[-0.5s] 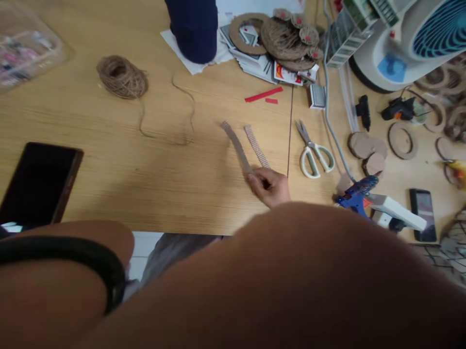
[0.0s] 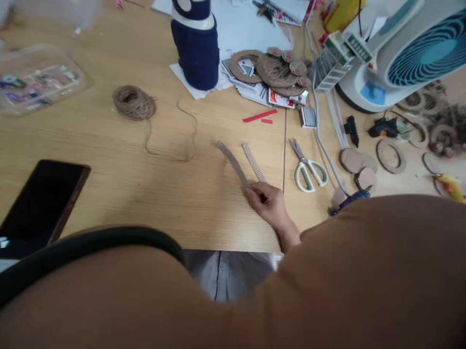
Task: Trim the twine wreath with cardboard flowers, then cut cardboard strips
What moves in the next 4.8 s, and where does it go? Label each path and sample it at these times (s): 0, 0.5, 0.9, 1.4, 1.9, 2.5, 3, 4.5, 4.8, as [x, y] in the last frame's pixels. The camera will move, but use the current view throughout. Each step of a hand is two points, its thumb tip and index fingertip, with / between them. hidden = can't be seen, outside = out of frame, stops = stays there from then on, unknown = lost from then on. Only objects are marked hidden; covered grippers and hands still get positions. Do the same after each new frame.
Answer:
corrugated cardboard strip: [242, 178] [243, 177] [240, 190] [236, 203] [227, 204] [205, 214] [216, 211] [178, 207] [209, 193]
corrugated cardboard strip: [258, 173] [258, 173] [258, 173] [258, 173] [262, 185] [250, 179] [262, 199] [236, 207] [230, 207]
right hand: [246, 193]/[240, 193] [248, 186]/[250, 198] [244, 190]/[238, 204] [259, 192]/[254, 197] [266, 192]/[266, 190] [254, 176]/[253, 174] [242, 154]/[238, 152] [242, 156]/[241, 156] [242, 157]/[238, 148]

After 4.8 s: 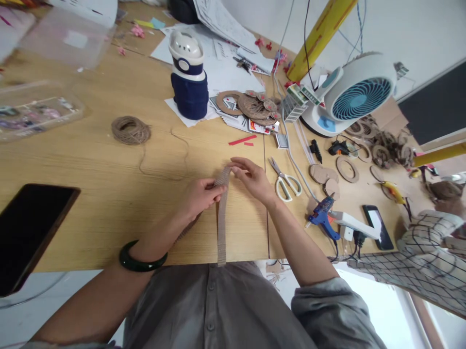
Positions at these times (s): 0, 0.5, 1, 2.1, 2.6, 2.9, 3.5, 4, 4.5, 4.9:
corrugated cardboard strip: [202, 206] [194, 205] [186, 214] [191, 170] [238, 179] [241, 192] [229, 201] [237, 187] [240, 181] [245, 174]
corrugated cardboard strip: [221, 218] [217, 214] [210, 219] [181, 212] [181, 212] [190, 188] [157, 194] stops
left hand: [231, 188]/[222, 195] [222, 184]/[213, 193] [217, 190]/[206, 193] [196, 177]/[190, 182] [238, 178]/[237, 183] [200, 216]/[207, 193] [232, 171]/[236, 169] [248, 171]/[248, 178] [247, 174]/[248, 179] [249, 175]/[249, 178]
right hand: [231, 173]/[227, 166] [306, 285]/[303, 297] [225, 204]/[226, 178] [250, 222]/[241, 218] [243, 169]/[238, 175] [264, 161]/[258, 170] [255, 162]/[247, 172] [260, 160]/[254, 166] [251, 167]/[253, 177] [250, 168]/[253, 178]

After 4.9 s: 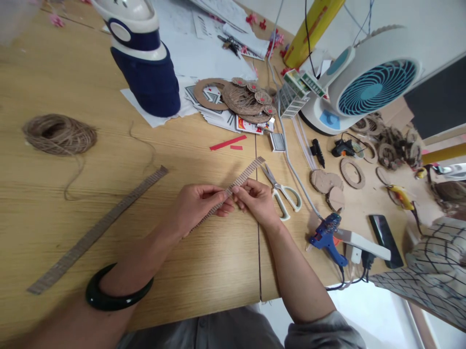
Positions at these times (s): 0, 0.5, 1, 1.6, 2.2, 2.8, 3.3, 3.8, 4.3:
corrugated cardboard strip: [227, 193] [226, 197] [257, 173] [243, 178] [244, 178] [240, 173] [243, 180] stops
white-handled scissors: [280, 191] [280, 191] [280, 191] [280, 191] [280, 191] [277, 190] [287, 221] [261, 265] [255, 253]
left hand: [233, 193]/[233, 196] [231, 192]/[233, 196] [226, 181]/[226, 188] [225, 178]/[225, 187] [229, 184]/[231, 186] [224, 179]/[223, 184] [225, 183]/[219, 191] [234, 191]/[228, 198] [233, 190]/[229, 197]
right hand: [232, 186]/[238, 196] [231, 187]/[237, 194] [264, 167]/[267, 179] [241, 178]/[246, 194] [235, 183]/[239, 194] [276, 186]/[274, 183] [287, 230]/[289, 216] [276, 273]/[245, 253] [270, 260]/[241, 243]

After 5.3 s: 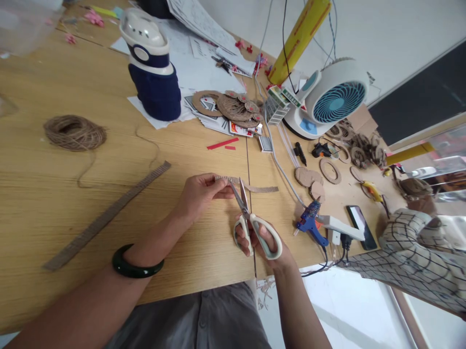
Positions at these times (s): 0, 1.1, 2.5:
white-handled scissors: [250, 221] [252, 226] [390, 310]
left hand: [233, 180]/[228, 187] [238, 186]/[237, 191] unknown
right hand: [261, 225]/[237, 220] [269, 225]/[236, 229] [423, 340]/[358, 291]

